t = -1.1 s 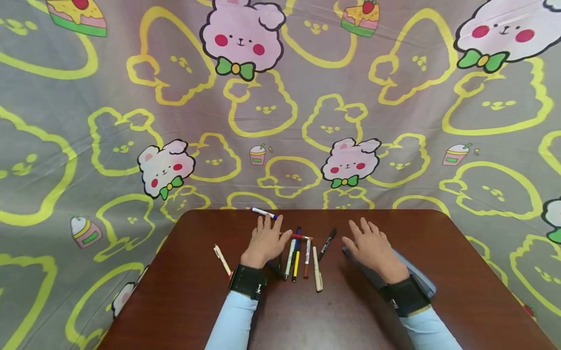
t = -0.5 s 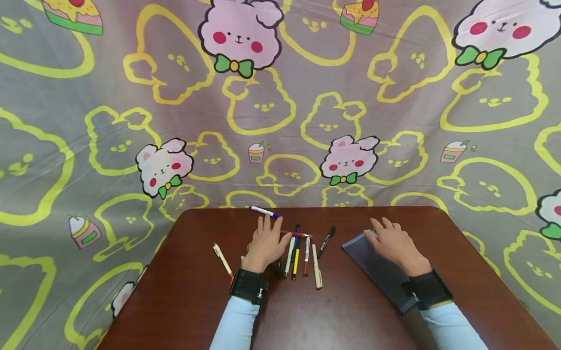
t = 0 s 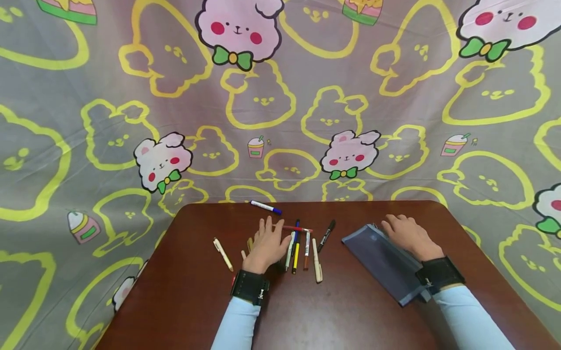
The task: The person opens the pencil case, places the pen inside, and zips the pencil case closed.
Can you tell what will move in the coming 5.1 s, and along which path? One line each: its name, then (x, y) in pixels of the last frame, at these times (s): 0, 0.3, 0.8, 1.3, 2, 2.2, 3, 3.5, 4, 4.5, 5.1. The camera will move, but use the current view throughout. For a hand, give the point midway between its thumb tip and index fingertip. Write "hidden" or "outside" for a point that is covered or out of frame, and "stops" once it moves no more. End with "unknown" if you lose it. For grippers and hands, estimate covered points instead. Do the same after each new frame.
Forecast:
blue-gray mesh pencil case: (384, 263) (384, 263) (384, 263) (384, 263) (384, 263) (384, 264) (382, 262) (386, 256) (388, 252) (387, 249) (386, 247)
cream capped pen: (316, 261) (316, 261) (316, 261) (316, 261) (316, 261) (316, 261) (316, 261) (317, 258) (315, 250) (314, 247) (315, 245)
left hand: (286, 229) (282, 232) (293, 237) (308, 242) (317, 253) (317, 253) (318, 260) (317, 259) (315, 253) stops
right hand: (385, 222) (393, 228) (401, 239) (401, 247) (400, 251) (400, 253) (399, 253) (401, 245) (401, 240) (400, 237) (398, 233)

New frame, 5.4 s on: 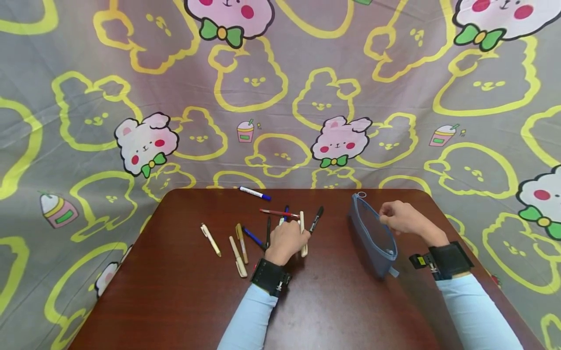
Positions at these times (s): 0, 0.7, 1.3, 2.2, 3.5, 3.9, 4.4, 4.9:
blue-gray mesh pencil case: (373, 235) (375, 238) (372, 240) (365, 243) stops
cream capped pen: (302, 233) (305, 235) (324, 234) (346, 238) hidden hidden hidden hidden
left hand: (304, 238) (305, 239) (323, 238) (344, 240) (331, 223) (316, 221) stops
right hand: (383, 221) (378, 223) (372, 225) (364, 228) stops

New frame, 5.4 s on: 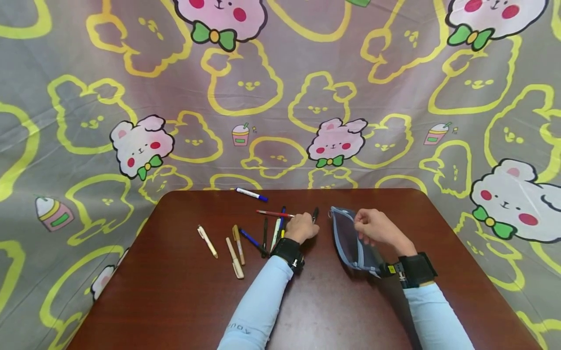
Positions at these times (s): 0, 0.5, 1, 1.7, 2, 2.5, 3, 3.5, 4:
black marker: (314, 220) (313, 219) (324, 228) (339, 231) hidden hidden hidden hidden hidden
white marker with orange-red cap: (290, 239) (290, 239) (290, 239) (290, 239) (290, 239) (290, 239) (292, 235) (293, 231) (295, 227)
left hand: (314, 228) (313, 226) (325, 231) (339, 232) (343, 233) (329, 229) (304, 227) (297, 226) (293, 232)

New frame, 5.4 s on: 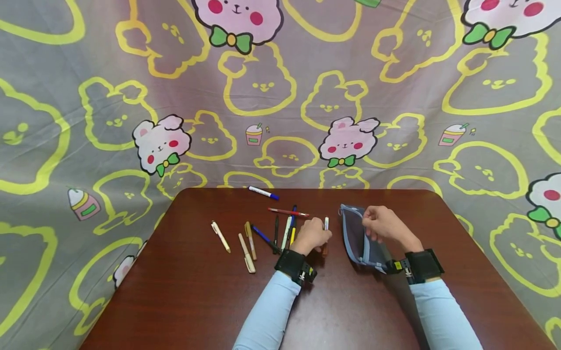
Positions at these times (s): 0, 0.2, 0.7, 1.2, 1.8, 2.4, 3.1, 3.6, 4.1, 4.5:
white marker with orange-red cap: (325, 236) (330, 236) (343, 236) (349, 234) hidden hidden hidden hidden hidden hidden
left hand: (326, 238) (331, 238) (345, 236) (350, 230) (351, 226) (321, 222) (296, 228) (296, 233) (299, 232) (303, 237)

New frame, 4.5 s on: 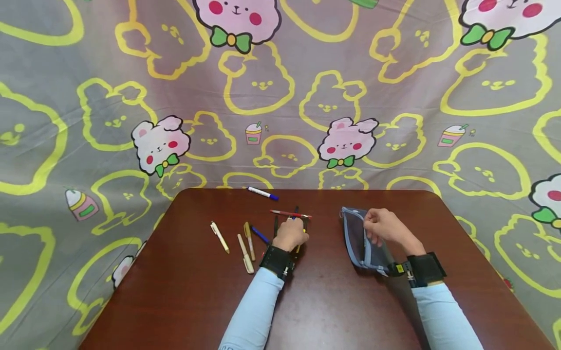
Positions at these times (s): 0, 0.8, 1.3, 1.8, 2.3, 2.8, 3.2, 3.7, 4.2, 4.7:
yellow and black pen: (302, 235) (328, 239) (346, 242) (354, 240) (360, 244) stops
left hand: (303, 237) (330, 240) (348, 243) (354, 239) (356, 232) (330, 220) (312, 215) (292, 213) stops

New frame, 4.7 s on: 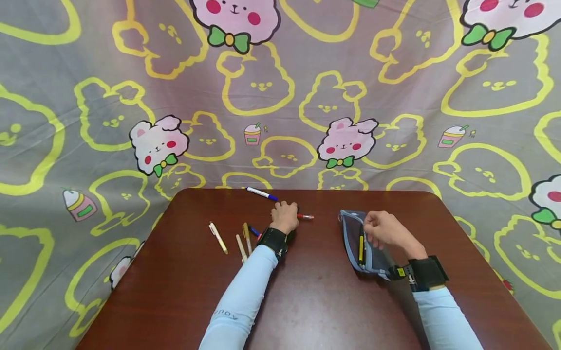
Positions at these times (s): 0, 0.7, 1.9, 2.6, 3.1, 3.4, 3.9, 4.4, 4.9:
red pen: (299, 216) (301, 215) (336, 223) (356, 231) (364, 236) (368, 241) (356, 239) stops
left hand: (295, 215) (293, 211) (326, 222) (348, 232) (355, 236) (357, 240) (356, 227) (317, 211) (302, 219)

